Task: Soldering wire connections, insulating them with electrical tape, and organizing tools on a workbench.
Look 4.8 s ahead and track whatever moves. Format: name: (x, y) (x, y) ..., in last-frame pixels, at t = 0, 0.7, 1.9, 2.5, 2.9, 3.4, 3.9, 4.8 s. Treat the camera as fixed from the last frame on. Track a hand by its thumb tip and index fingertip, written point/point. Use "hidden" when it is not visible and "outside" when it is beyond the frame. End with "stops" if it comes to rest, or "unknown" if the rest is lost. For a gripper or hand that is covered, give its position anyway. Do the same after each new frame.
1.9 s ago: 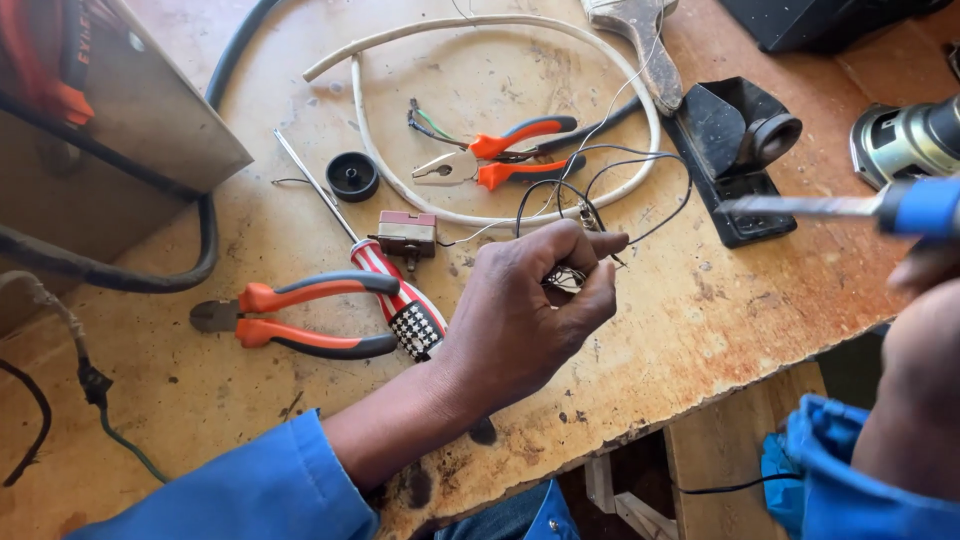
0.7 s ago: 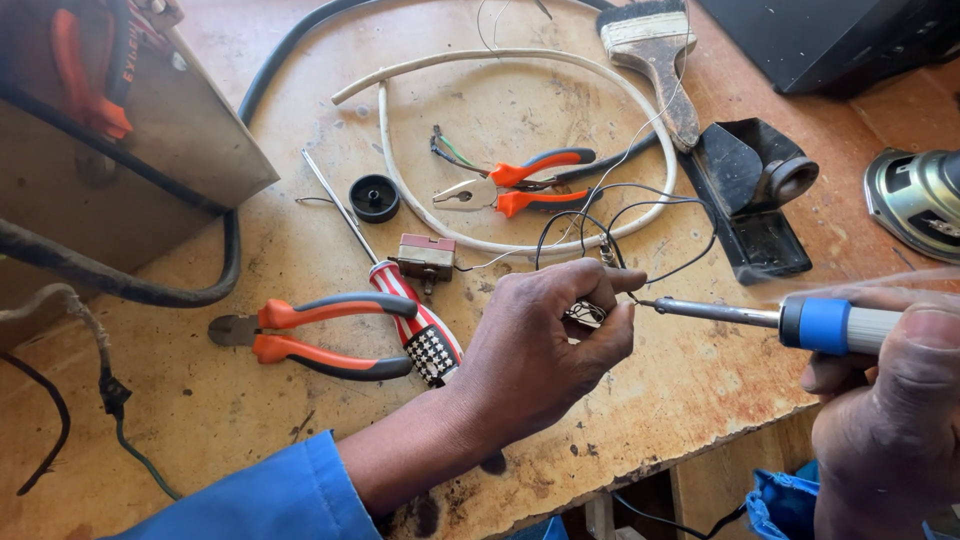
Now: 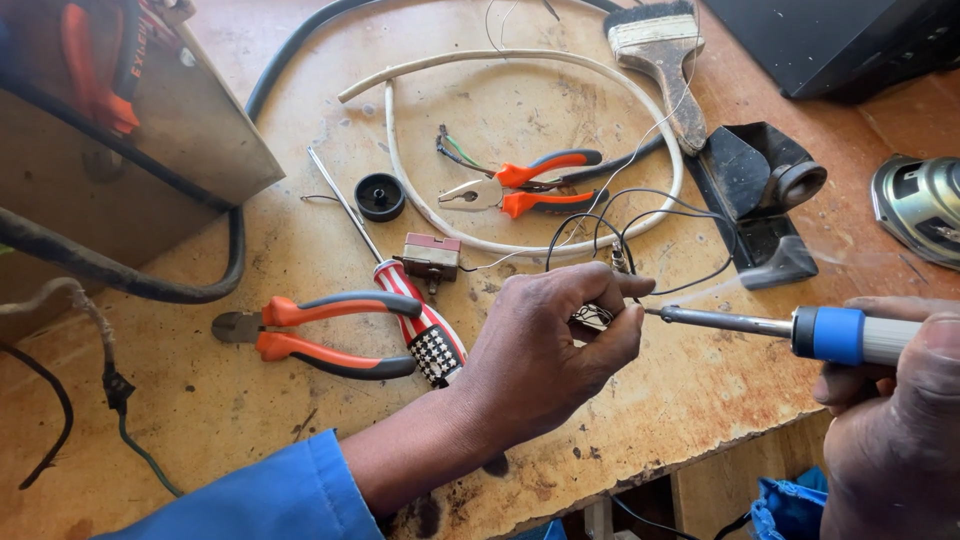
blue and grey soldering iron: (834, 334) (835, 331) (846, 329) (831, 329) (844, 331) (843, 330) (857, 320) (851, 320)
tangle of silver solder wire: (591, 318) (591, 319) (588, 316) (587, 318) (588, 317) (570, 298) (574, 297) (577, 305)
left hand: (635, 316)/(607, 338) (637, 317)/(602, 339) (631, 313)/(602, 337) (632, 313)/(599, 339) (631, 310)/(600, 334) (621, 291)/(609, 322) (626, 295)/(610, 324) (620, 301)/(597, 333)
right hand: (941, 321)/(853, 313) (941, 314)/(847, 313) outside/(847, 313) (944, 305)/(840, 313) (953, 315)/(854, 311) (959, 308)/(848, 309) (955, 305)/(867, 305) (950, 301)/(858, 309)

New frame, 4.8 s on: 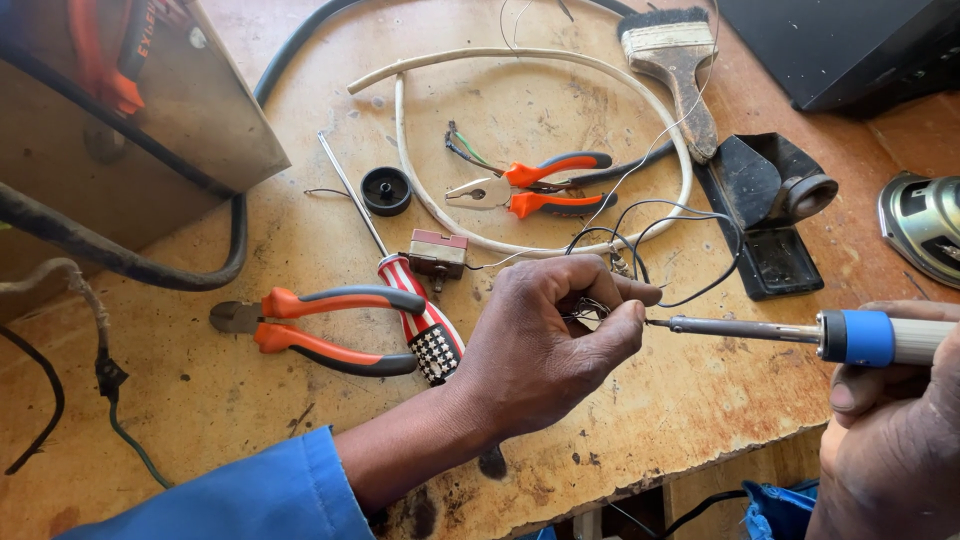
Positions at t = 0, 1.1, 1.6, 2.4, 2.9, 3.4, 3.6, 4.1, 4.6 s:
blue and grey soldering iron: (861, 337) (868, 341) (884, 352) outside (855, 250) (862, 290) (862, 290) (862, 290) hidden
thin black wire with small component: (645, 245) (645, 245) (645, 239) (650, 228) (633, 226) (552, 267) (523, 280) (424, 237) (377, 258)
tangle of silver solder wire: (586, 310) (587, 313) (582, 309) (562, 300) (548, 294) (495, 337) (438, 362) hidden hidden
left hand: (631, 309)/(606, 340) (634, 311)/(610, 341) (629, 302)/(602, 337) (647, 277)/(616, 317) (613, 284)/(587, 322) (558, 341)/(554, 336) (501, 367)/(486, 381) (318, 328)/(304, 369) (299, 336)/(255, 347)
right hand: outside/(867, 327) outside/(872, 325) outside/(885, 331) outside/(938, 325) (853, 228)/(758, 247) (571, 248)/(552, 259) (517, 282)/(496, 267) (411, 211)/(390, 228) (351, 237)/(343, 260)

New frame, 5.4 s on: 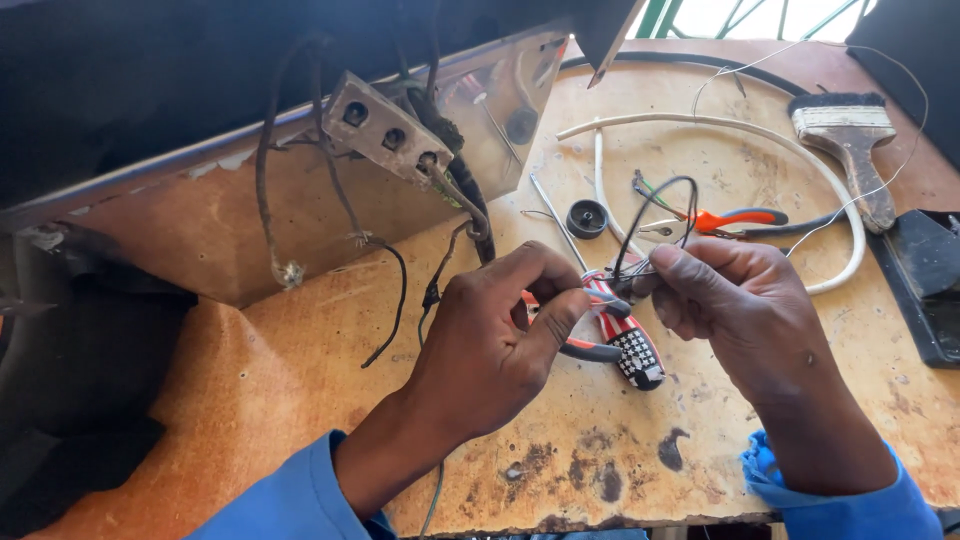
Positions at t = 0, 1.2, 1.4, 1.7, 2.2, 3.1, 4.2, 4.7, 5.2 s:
thin black wire with small component: (648, 240) (630, 310) (628, 311) (622, 317) (623, 319) (564, 335) hidden hidden hidden
left hand: (578, 295)/(578, 304) (583, 311)/(589, 306) (579, 310)/(584, 312) (583, 315)/(585, 320) (587, 323)/(586, 319) (492, 356)/(501, 343) outside outside outside
right hand: (659, 252)/(634, 282) (607, 301)/(601, 284) (605, 308)/(599, 286) (591, 327)/(594, 296) (589, 327)/(599, 310) (569, 359)/(566, 328) outside outside outside

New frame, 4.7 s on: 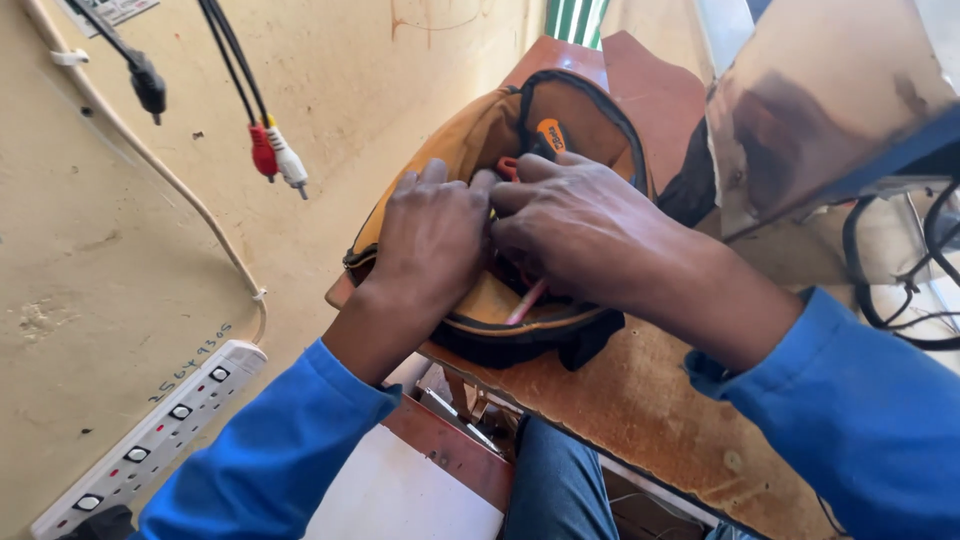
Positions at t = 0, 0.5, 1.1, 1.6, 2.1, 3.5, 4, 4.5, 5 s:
red electrical tape roll: hidden (483, 164) (754, 322) (778, 294) (833, 326) (826, 328) outside outside outside
red-handled scissors: (509, 168) (539, 144) outside outside outside outside outside outside outside
stainless steel appliance: (847, 150) (847, 150) (847, 150) (918, 125) outside (941, 129) outside stops
left hand: (479, 217)/(479, 205) (478, 165)/(475, 146) (813, 305)/(719, 192) (822, 264)/(782, 192) (877, 318)/(826, 303) (855, 306)/(803, 225) outside outside outside
right hand: (503, 288)/(518, 258) (577, 110)/(584, 97) outside outside outside outside outside outside outside

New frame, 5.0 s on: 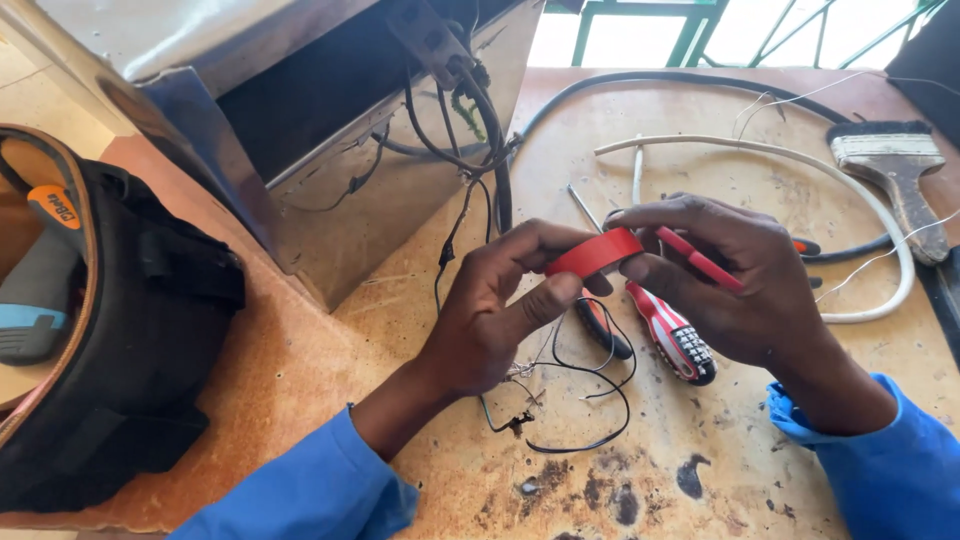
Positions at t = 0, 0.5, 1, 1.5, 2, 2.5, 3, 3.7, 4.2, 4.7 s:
red electrical tape roll: (594, 256) (570, 238) (563, 239) (562, 246) (560, 249) (557, 253) (569, 253) (578, 264) (573, 302) (546, 293)
red-handled scissors: (694, 258) (690, 273) (699, 268) (689, 273) (687, 261) (700, 266) (697, 267) (662, 289) (713, 253) (720, 199)
left hand: (578, 279)/(599, 250) (593, 282)/(572, 236) (595, 285)/(570, 244) (597, 288)/(575, 244) (595, 289)/(570, 248) (596, 299)/(567, 250) (600, 301)/(580, 252) (607, 309)/(585, 261) (623, 318)/(618, 270) (544, 230)/(541, 241)
right hand: (629, 265)/(621, 220) (608, 257)/(632, 228) (604, 256)/(633, 232) (606, 265)/(629, 241) (601, 267)/(626, 234) (607, 264)/(632, 234) (615, 267)/(626, 245) (634, 280)/(634, 275) (673, 281)/(663, 266) (687, 206)/(686, 178)

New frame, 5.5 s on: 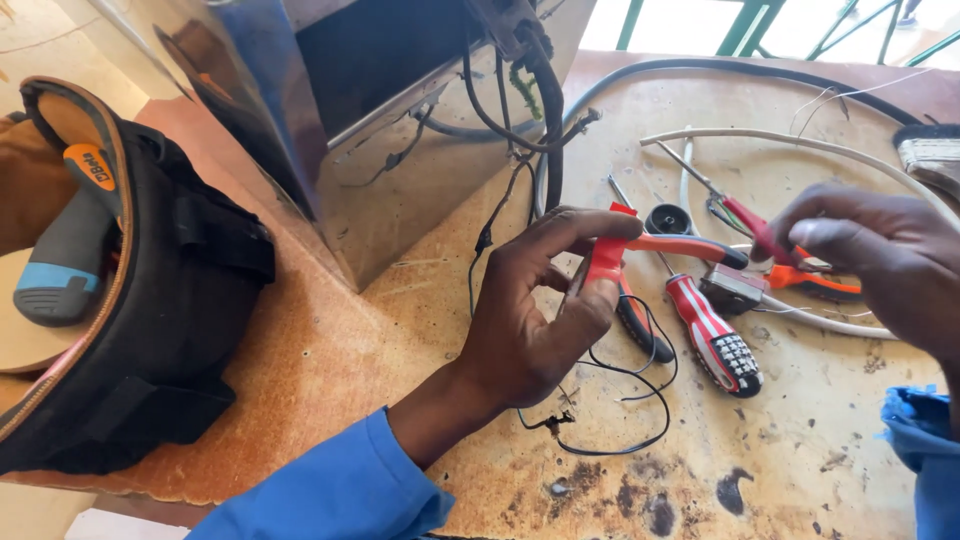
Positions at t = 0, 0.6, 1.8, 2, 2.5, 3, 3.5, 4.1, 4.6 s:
thin black wire with small component: (622, 387) (622, 387) (622, 387) (622, 387) (622, 387) (622, 387) (622, 387) (614, 361) (623, 351)
red electrical tape roll: (597, 278) (600, 279) (535, 288) (472, 336) (442, 327) stops
red-handled scissors: (738, 213) (739, 300) (721, 279) (700, 257) stops
small piece of red tape: hidden hidden (576, 193) (507, 260) (630, 243) (621, 265) (609, 293) (622, 296) (643, 303)
left hand: (603, 287)/(640, 235) (616, 282)/(651, 221) (551, 287)/(589, 208) (484, 327)/(517, 270) (629, 503)/(652, 260) (614, 457)/(614, 240) (580, 334)/(583, 271) (592, 365)/(599, 358) (612, 333)/(610, 353)
right hand: (799, 228)/(773, 267) (776, 341)/(729, 292) (755, 310)/(734, 283) (721, 279)/(720, 268) (654, 305)/(611, 277) (649, 281)/(636, 282) (622, 327)/(625, 321) (615, 355)/(631, 315) (646, 337)/(663, 294)

